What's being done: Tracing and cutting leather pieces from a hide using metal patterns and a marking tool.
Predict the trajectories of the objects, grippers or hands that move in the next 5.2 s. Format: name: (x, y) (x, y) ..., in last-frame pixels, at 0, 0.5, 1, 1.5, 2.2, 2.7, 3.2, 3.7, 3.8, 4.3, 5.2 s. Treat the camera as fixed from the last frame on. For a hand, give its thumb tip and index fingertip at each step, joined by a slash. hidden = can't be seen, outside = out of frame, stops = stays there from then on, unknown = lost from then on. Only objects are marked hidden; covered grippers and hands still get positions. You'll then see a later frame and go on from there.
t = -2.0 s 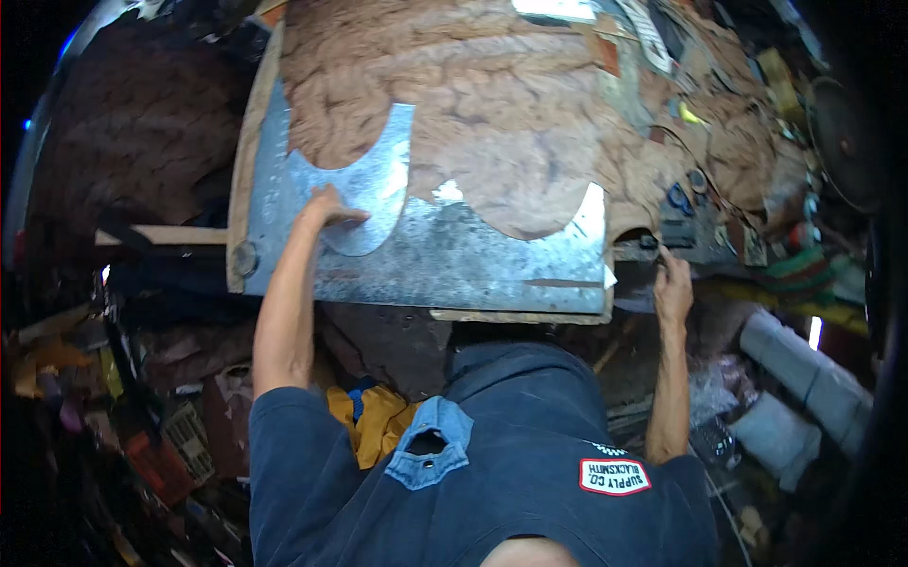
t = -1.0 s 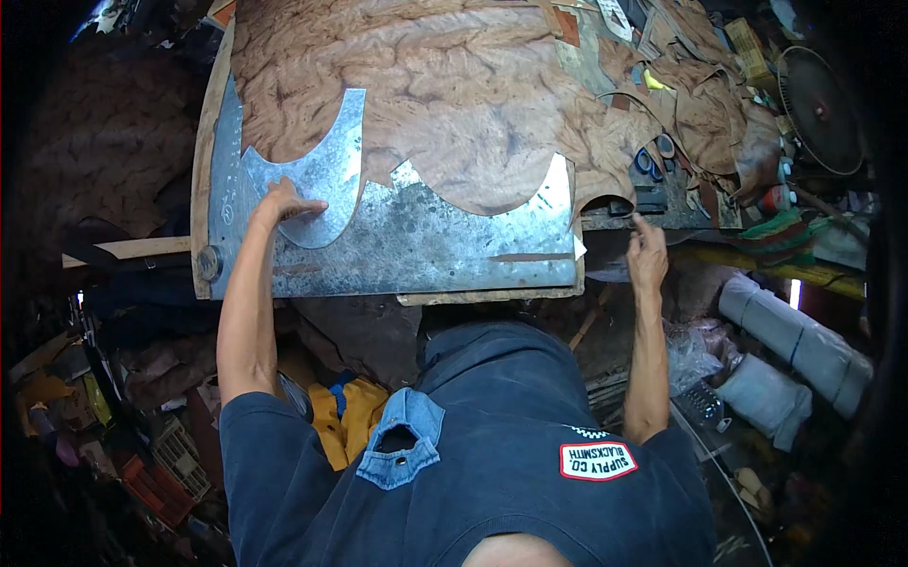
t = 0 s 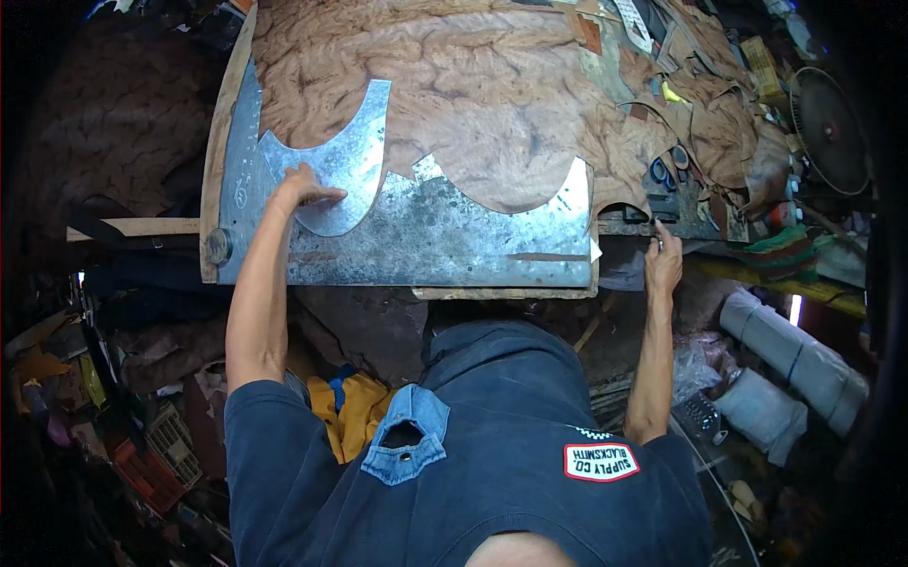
metal-handled cutting knife: (657, 235) (649, 231) (649, 229) (646, 229) (653, 225) (650, 230) (663, 235) (658, 230) (670, 232) (652, 231) (668, 253)
right hand: (652, 242)/(652, 225) (646, 237)/(647, 220) (647, 240)/(648, 222) (648, 237)/(648, 221) (657, 232)/(657, 217) (656, 235)/(657, 219) (661, 232)/(667, 217) (663, 230)/(666, 220) (664, 231)/(668, 222) (655, 231)/(659, 223) (683, 234)/(675, 227)

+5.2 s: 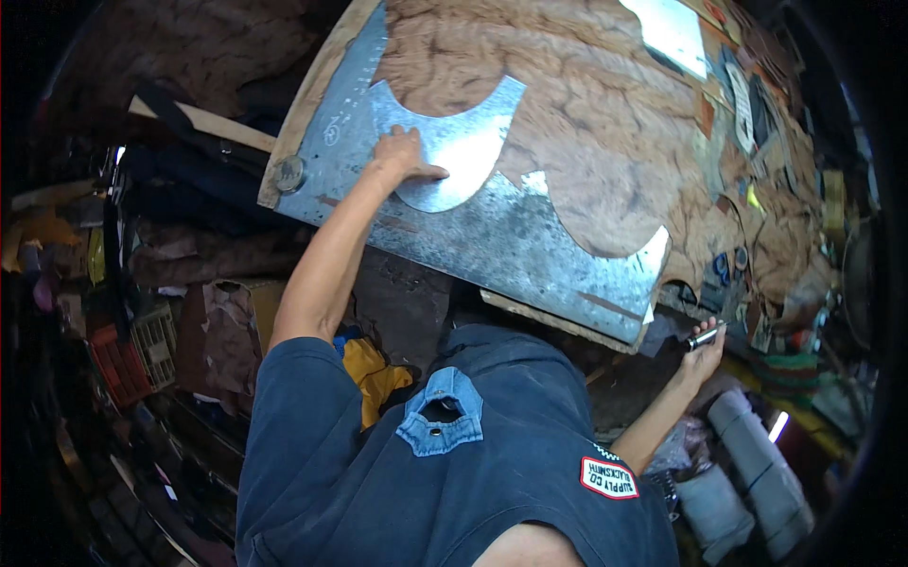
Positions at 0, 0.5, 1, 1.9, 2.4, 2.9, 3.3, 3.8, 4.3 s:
metal-handled cutting knife: (705, 336) (498, 183) (380, 64) (349, 64) (358, 61) (367, 54) (369, 52) (363, 56) (361, 68)
left hand: (443, 177)/(409, 134) (375, 127)/(377, 126) (371, 126)/(363, 88) (372, 120)/(364, 84) (371, 119)/(361, 82) (372, 118)/(363, 81) (372, 117)/(363, 80) (370, 117)/(360, 83) (371, 125)/(359, 87)
right hand: (723, 325)/(718, 316) (506, 160)/(511, 156) (381, 64)/(382, 57) (352, 62)/(348, 62) (360, 59)/(357, 59) (370, 51)/(367, 52) (372, 49)/(369, 50) (363, 57)/(364, 51) (361, 71)/(366, 63)

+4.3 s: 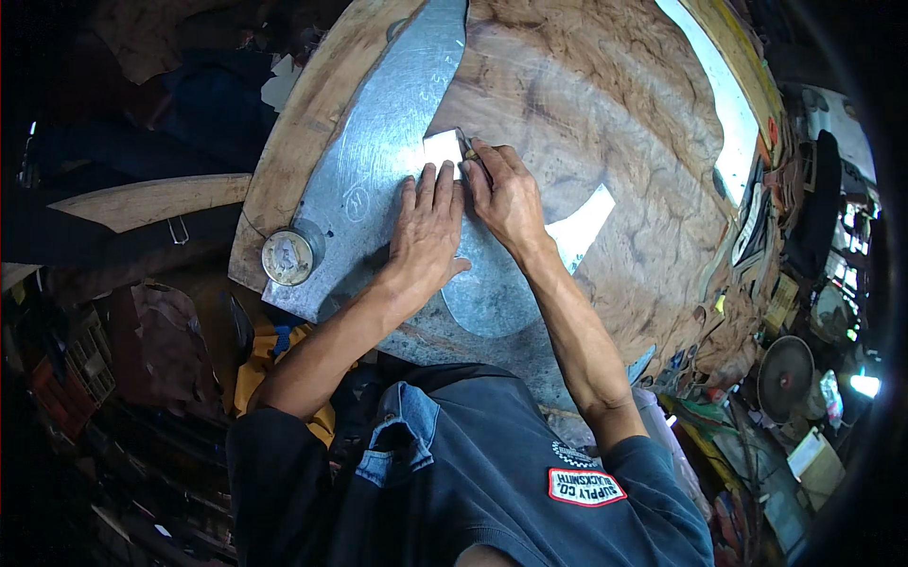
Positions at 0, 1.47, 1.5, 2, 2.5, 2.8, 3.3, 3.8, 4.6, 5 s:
metal-handled cutting knife: (470, 153) (517, 218) (519, 219) (555, 227) (588, 215) (599, 202) (618, 178) (634, 159) (642, 210) (639, 206)
left hand: (464, 260)/(453, 181) (474, 260)/(466, 180) (475, 259)/(467, 179) (477, 258)/(469, 180) (479, 254)/(472, 177) (481, 253)/(477, 175) unknown
right hand: (473, 166)/(479, 145) (526, 231)/(523, 214) (528, 231)/(526, 215) (571, 237)/(556, 224) (601, 216)/(585, 208) (611, 200)/(598, 196) (626, 178)/(617, 173) (637, 164)/(629, 159) (644, 215)/(642, 200) (643, 215)/(640, 200)

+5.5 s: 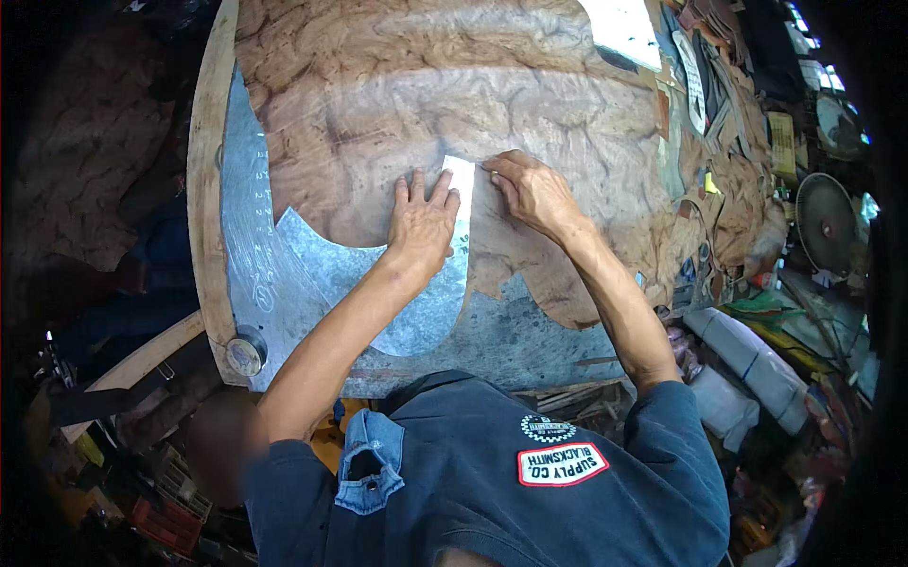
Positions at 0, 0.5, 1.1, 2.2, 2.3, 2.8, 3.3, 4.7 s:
curved metal pattern: (394, 295) (394, 295) (394, 295) (394, 295) (394, 295) (394, 295) (394, 295) (531, 182)
metal-handled cutting knife: (492, 172) (508, 174) (484, 193) (458, 337) (454, 347) (428, 391) (464, 338) (575, 277)
left hand: (447, 253)/(451, 192) (451, 258)/(459, 190) (449, 284)/(453, 193) (445, 287)/(453, 195) (445, 287)/(452, 195) (446, 285)/(452, 192) (371, 369)/(328, 323) (385, 370)/(393, 359)
right hand: (501, 179)/(494, 167) (517, 183)/(512, 169) (485, 196)/(492, 183) (457, 341)/(464, 329) (451, 351)/(458, 340) (432, 373)/(440, 365) (452, 342)/(462, 324) (582, 242)/(587, 237)

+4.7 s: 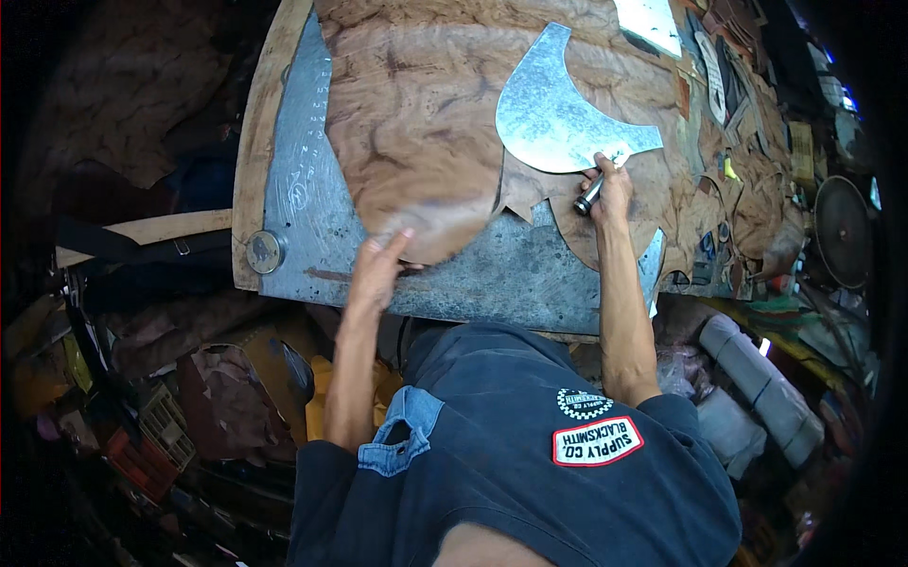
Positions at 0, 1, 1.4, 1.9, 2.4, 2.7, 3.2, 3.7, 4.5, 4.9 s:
curved metal pattern: (555, 122) (556, 123) (558, 123) (555, 122) (552, 124) (593, 133) (731, 253) (727, 261) (717, 253) (722, 271)
metal-handled cutting knife: (593, 190) (586, 197) (589, 198) (578, 198) (579, 198) (628, 207) (710, 310) (714, 315) (714, 311) (719, 326)
U-shaped brown leather piece: (428, 215) (357, 258) (272, 235) (270, 222) stops
large brown leather hide: (511, 78) (511, 78) (511, 78) (511, 78) (511, 78) (511, 78) (511, 78) (571, 121) (542, 145) (492, 75)
left hand: (406, 227)/(415, 227) (295, 284)/(300, 279) (208, 278)/(207, 258) (143, 509)/(157, 523) outside outside (537, 180)/(510, 166) (539, 172)/(523, 146) (556, 172)/(543, 139) (617, 258)/(618, 224)
right hand: (597, 154)/(602, 154) (593, 159)/(595, 159) (593, 163)/(598, 163) (587, 158)/(589, 160) (587, 165)/(591, 165) (642, 181)/(649, 181) (728, 298)/(733, 298) (730, 303)/(735, 303) (729, 301)/(737, 298) (733, 315)/(741, 312)

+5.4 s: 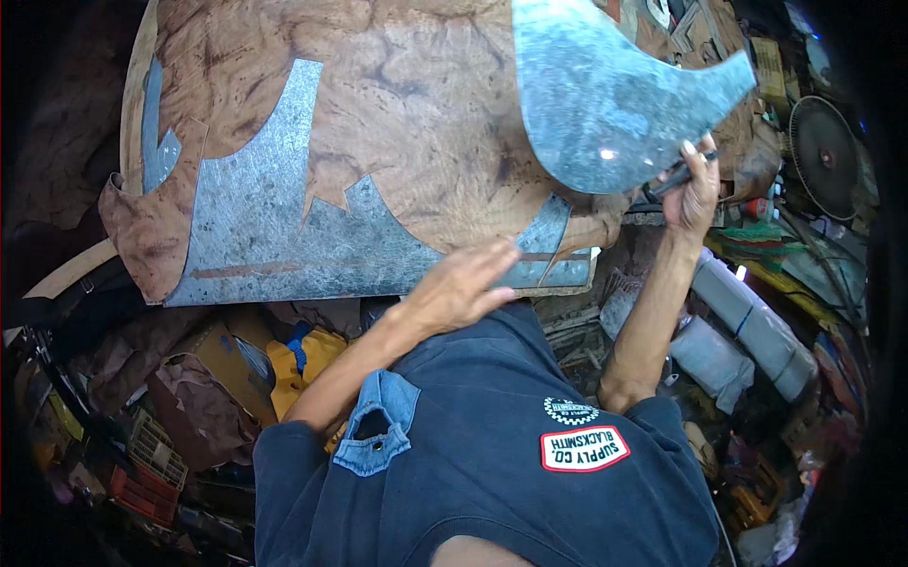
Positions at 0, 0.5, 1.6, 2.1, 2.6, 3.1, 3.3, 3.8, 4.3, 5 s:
curved metal pattern: (610, 113) (490, 155) (464, 153) (448, 140) (442, 146) (442, 184) (435, 185) (449, 194) (422, 185) (444, 187)
metal-handled cutting knife: (677, 177) (583, 184) (550, 174) (538, 147) (545, 153) (554, 174) (555, 165) (560, 155) (527, 137) (546, 158)
U-shaped brown leather piece: (152, 232) (152, 232) (127, 252) (116, 237) (137, 241) stops
left hand: (504, 293)/(507, 247) (263, 247)/(240, 224) (156, 205)/(129, 183) (149, 146)/(135, 133) (294, 107)/(285, 57) (323, 164)/(292, 109) (334, 165)/(306, 121) (353, 174)/(323, 136) (329, 173)/(299, 137) (339, 155)/(306, 112)
right hand: (688, 146)/(693, 129) (577, 144)/(581, 119) (540, 132)/(547, 116) (525, 110)/(532, 100) (526, 124)/(535, 104) (531, 151)/(535, 129) (534, 148)/(535, 127) (541, 154)/(549, 133) (509, 146)/(520, 123) (527, 161)/(540, 133)

